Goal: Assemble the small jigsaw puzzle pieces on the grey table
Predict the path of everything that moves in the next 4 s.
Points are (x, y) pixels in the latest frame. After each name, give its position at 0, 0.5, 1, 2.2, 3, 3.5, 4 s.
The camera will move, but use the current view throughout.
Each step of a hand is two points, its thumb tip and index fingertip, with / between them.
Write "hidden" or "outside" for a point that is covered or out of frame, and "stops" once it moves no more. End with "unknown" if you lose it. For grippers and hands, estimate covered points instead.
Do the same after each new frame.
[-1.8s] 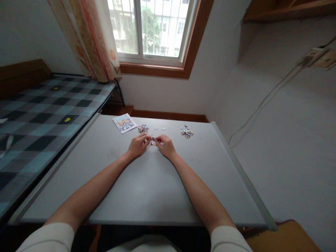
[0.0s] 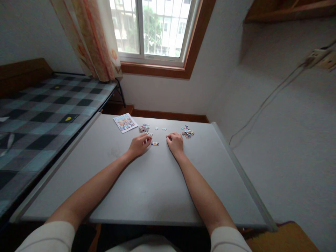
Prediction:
left hand: (150, 140)/(151, 141) (150, 141)/(151, 141) (150, 140)/(151, 141) (151, 140)/(151, 141) (151, 141)/(152, 142) (156, 148)/(158, 147) (156, 149)/(157, 149)
right hand: (168, 138)/(166, 138) (168, 138)/(168, 137) (168, 138)/(167, 137) (154, 145)/(152, 145) (162, 145)/(158, 145) (162, 148)/(160, 148) (163, 148)/(161, 145)

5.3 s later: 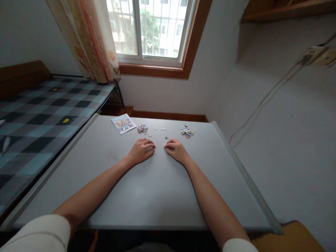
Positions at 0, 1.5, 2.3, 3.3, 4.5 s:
left hand: (153, 149)/(156, 148) (157, 150)/(160, 137) (156, 148)/(157, 148) (139, 133)/(138, 127) (141, 136)/(143, 134)

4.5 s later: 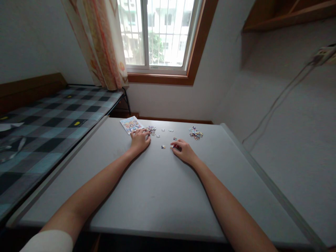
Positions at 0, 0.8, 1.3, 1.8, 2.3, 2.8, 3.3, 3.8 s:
small brownish patterned jigsaw piece: hidden hidden (165, 139) (170, 142) (167, 145) stops
left hand: (149, 137)/(151, 135) (149, 136)/(150, 135) (161, 145)/(166, 143) (164, 149)/(170, 149) (166, 149)/(166, 146) stops

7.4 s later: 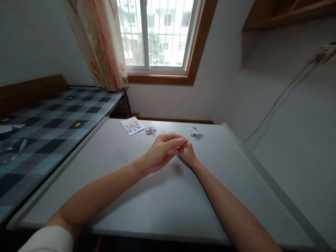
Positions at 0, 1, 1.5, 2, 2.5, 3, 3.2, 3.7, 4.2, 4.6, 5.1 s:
left hand: (187, 140)/(185, 146) (155, 134)/(155, 137) (155, 136)/(154, 134) (157, 136)/(157, 136) (166, 147)/(167, 142) (166, 146)/(167, 143) (166, 146)/(167, 144) (160, 139)/(161, 141) (167, 148)/(167, 144) stops

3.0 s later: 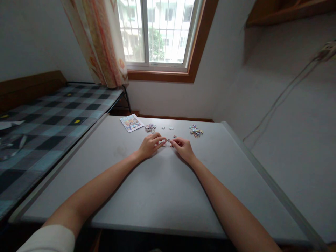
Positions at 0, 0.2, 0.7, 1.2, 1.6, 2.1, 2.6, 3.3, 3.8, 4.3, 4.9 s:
left hand: (165, 143)/(166, 140) (165, 143)/(166, 141) (160, 136)/(160, 138) (166, 145)/(167, 141) stops

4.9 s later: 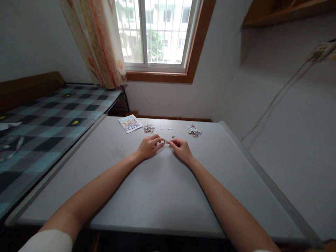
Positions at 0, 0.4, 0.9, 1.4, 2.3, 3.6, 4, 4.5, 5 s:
small brownish patterned jigsaw piece: (167, 142) (167, 142) (167, 142) (167, 142) (179, 128) (175, 132) (175, 132) (175, 132) hidden
left hand: (164, 144)/(165, 142) (164, 144)/(165, 142) (164, 144)/(164, 142) (164, 144)/(164, 142) (163, 144)/(164, 144) (163, 145)/(164, 145) (162, 145)/(164, 145) (161, 141)/(158, 147) (160, 139)/(154, 148)
right hand: (169, 142)/(168, 145) (168, 142)/(168, 145) (170, 142)/(169, 145) (169, 142)/(168, 145) (179, 127)/(180, 127) (175, 134)/(175, 131) (177, 133)/(175, 132) (180, 132)/(177, 132) (174, 138)/(175, 137)

